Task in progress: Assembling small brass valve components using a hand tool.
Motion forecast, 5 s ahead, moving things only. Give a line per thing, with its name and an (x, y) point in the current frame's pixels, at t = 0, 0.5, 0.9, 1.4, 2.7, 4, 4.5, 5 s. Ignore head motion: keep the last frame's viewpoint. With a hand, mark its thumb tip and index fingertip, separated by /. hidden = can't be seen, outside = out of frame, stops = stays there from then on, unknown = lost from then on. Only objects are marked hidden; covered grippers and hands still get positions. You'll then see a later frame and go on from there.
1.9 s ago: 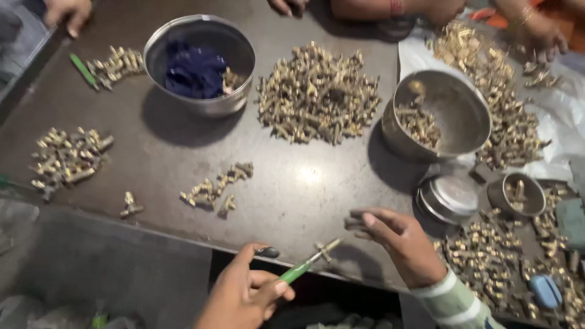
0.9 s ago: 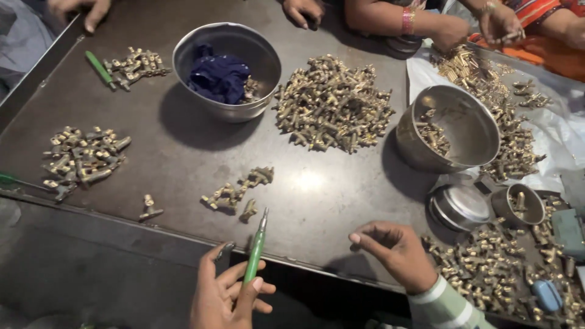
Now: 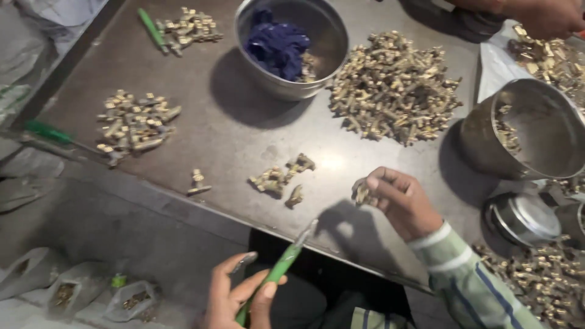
green-handled hand tool: (282, 265) (392, 238) (350, 298) (362, 298) (467, 311) (424, 273) (387, 283) (389, 282)
small brass valve: (362, 192) (430, 209) (426, 270) (401, 272) hidden (455, 247) (445, 252) (435, 250)
left hand: (267, 280)/(247, 260) (380, 258)/(377, 232) (345, 309)/(323, 276) (354, 304)/(340, 284) (381, 285)/(423, 256) (410, 289)/(421, 275) (374, 292)/(361, 264) (375, 292)/(365, 258)
right hand: (373, 181)/(366, 184) (425, 208)/(423, 204) (419, 266)/(410, 262) (409, 261)/(395, 240) (450, 292)/(430, 277) (464, 235)/(437, 226) (451, 248)/(431, 233) (438, 243)/(420, 237)

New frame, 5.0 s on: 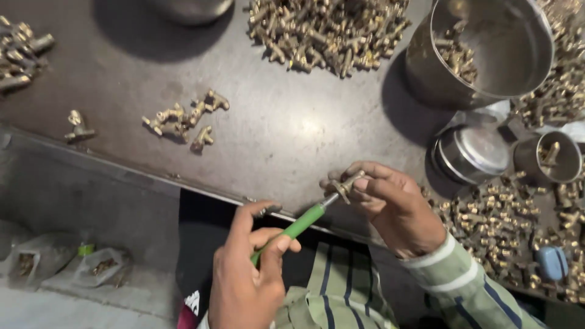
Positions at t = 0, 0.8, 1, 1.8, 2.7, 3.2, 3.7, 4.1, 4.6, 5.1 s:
green-handled hand tool: (298, 226) (306, 232) (310, 225) (302, 222) (303, 226) (324, 235) (392, 254) (395, 251) (308, 193) (321, 206)
small brass valve: (346, 186) (354, 184) (351, 183) (343, 191) (403, 145) hidden hidden hidden hidden (364, 168)
left hand: (280, 237)/(274, 201) (295, 241)/(284, 212) (292, 240)/(285, 211) (279, 245)/(284, 227) (288, 240)/(270, 209) (317, 247)/(286, 194) (309, 236)/(327, 170) (284, 237)/(329, 174) (302, 220)/(277, 191) (304, 237)/(316, 208)
right hand: (358, 180)/(342, 175) (370, 178)/(356, 170) (369, 178)/(355, 170) (369, 180)/(348, 173) (419, 140)/(402, 155) (336, 215)/(316, 205) (377, 222)/(351, 201) (383, 215)/(352, 202) (342, 176)/(329, 164) (381, 157)/(362, 145)

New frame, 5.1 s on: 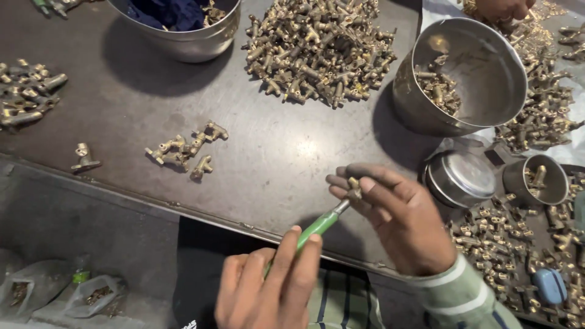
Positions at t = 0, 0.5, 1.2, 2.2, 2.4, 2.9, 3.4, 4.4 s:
green-handled hand tool: (314, 230) (297, 251) (303, 258) (294, 244) (291, 263) (291, 248) (284, 248) (207, 260)
small brass valve: (356, 192) (351, 205) (350, 208) (337, 211) (347, 217) (342, 208) (403, 163) hidden
small brass valve: (216, 132) (216, 132) (216, 132) (216, 132) (216, 132) (216, 132) (216, 132) (204, 129)
left hand: (298, 261)/(308, 232) (283, 260)/(272, 233) (300, 262)/(289, 237) (277, 268)/(270, 241) (288, 272)/(280, 245) (283, 260)/(270, 241) (285, 256)/(259, 220) (205, 272)/(175, 251)
right hand: (371, 181)/(353, 170) (363, 201)/(355, 190) (365, 199)/(353, 191) (352, 207)/(341, 197) (359, 218)/(350, 204) (369, 213)/(347, 203) (411, 171)/(404, 156) (212, 136)/(209, 113)

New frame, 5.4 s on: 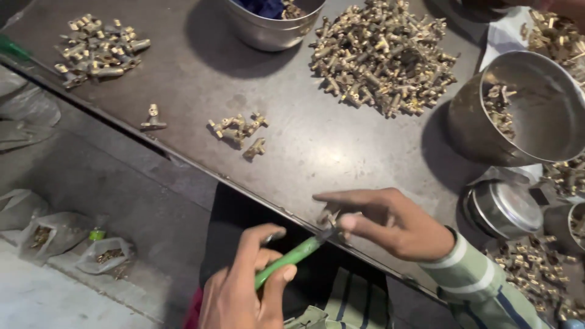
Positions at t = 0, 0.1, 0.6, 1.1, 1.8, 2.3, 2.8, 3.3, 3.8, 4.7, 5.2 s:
green-handled hand tool: (294, 256) (281, 266) (306, 244) (397, 271) (407, 282) (383, 260) (332, 230) (334, 226) (330, 237) (342, 244) (348, 235)
small brass valve: (335, 224) (332, 227) (355, 190) hidden hidden hidden (414, 185) (387, 197) (392, 204) (385, 212) (396, 211)
left hand: (285, 267)/(276, 230) (272, 274)/(255, 258) (292, 255)/(275, 221) (333, 275)/(309, 204) (315, 257)/(341, 206) (346, 252)/(307, 193) (312, 241)/(300, 224) (307, 240)/(305, 216) (303, 235)/(301, 204) (335, 243)/(329, 212) (348, 248)/(340, 199)
right hand: (340, 223)/(319, 205) (352, 209)/(328, 189) (350, 192)/(338, 181) (385, 234)/(366, 220) (388, 247)/(365, 232) (379, 217)/(359, 207) (435, 176)/(409, 170) (414, 198)/(385, 182) (402, 208)/(388, 198) (392, 216)/(382, 205) (407, 216)/(395, 200)

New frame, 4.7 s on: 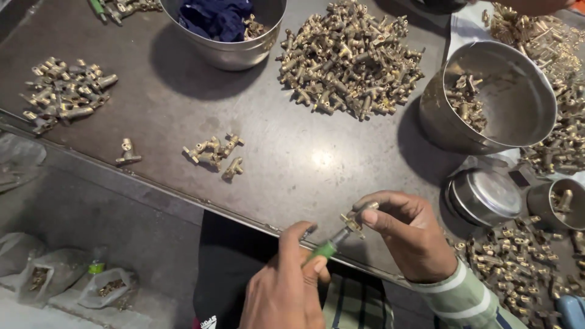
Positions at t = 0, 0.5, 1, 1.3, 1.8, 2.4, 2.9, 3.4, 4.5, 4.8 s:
green-handled hand tool: (323, 252) (325, 244) (308, 244) (322, 263) (321, 258) (328, 282) (311, 253) (336, 232) (231, 247) (291, 237)
small brass valve: (358, 218) (367, 215) (347, 223) (358, 227) (354, 229) (371, 237) (342, 241) hidden hidden hidden
small brass valve: (233, 142) (233, 142) (233, 142) (233, 142) (233, 142) (233, 142) (233, 142) (233, 142) (318, 145) (349, 189)
left hand: (316, 253)/(308, 222) (327, 256)/(313, 210) (305, 246)/(300, 218) (311, 263)/(302, 232) (313, 260)/(305, 225) (326, 264)/(326, 234) (309, 257)/(308, 205) (333, 246)/(308, 185) (225, 261)/(197, 223) (282, 246)/(259, 202)
right hand: (371, 217)/(361, 208) (384, 216)/(372, 201) (365, 220)/(354, 210) (370, 235)/(358, 221) (364, 224)/(354, 217) (387, 233)/(373, 225) (402, 196)/(374, 200) (372, 209)/(368, 216) (333, 139)/(316, 133) (356, 197)/(350, 171)

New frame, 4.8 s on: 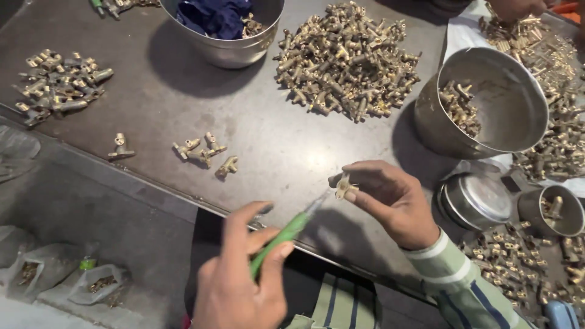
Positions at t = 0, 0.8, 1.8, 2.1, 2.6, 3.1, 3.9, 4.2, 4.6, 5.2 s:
green-handled hand tool: (286, 235) (271, 278) (360, 273) (387, 289) (393, 287) (333, 239) (306, 250) (310, 259) (324, 255) (313, 255)
small brass valve: (346, 188) (307, 243) hidden hidden hidden hidden (364, 211) (368, 220) (366, 209) (380, 196)
left hand: (277, 244)/(255, 199) (263, 290)/(258, 259) (305, 277)/(286, 223) (300, 281)/(307, 220) (285, 273)/(323, 216) (337, 281)/(304, 223) (288, 261)/(286, 231) (289, 269)/(279, 236) (305, 267)/(298, 242) (304, 260)/(299, 235)
right hand: (352, 197)/(347, 171) (328, 249)/(308, 224) (360, 241)/(341, 234) (365, 256)/(347, 240) (374, 250)/(353, 236) (343, 216)/(333, 212) (390, 203)/(365, 189) (392, 223)/(376, 196) (380, 210)/(367, 199) (401, 191)/(382, 186)

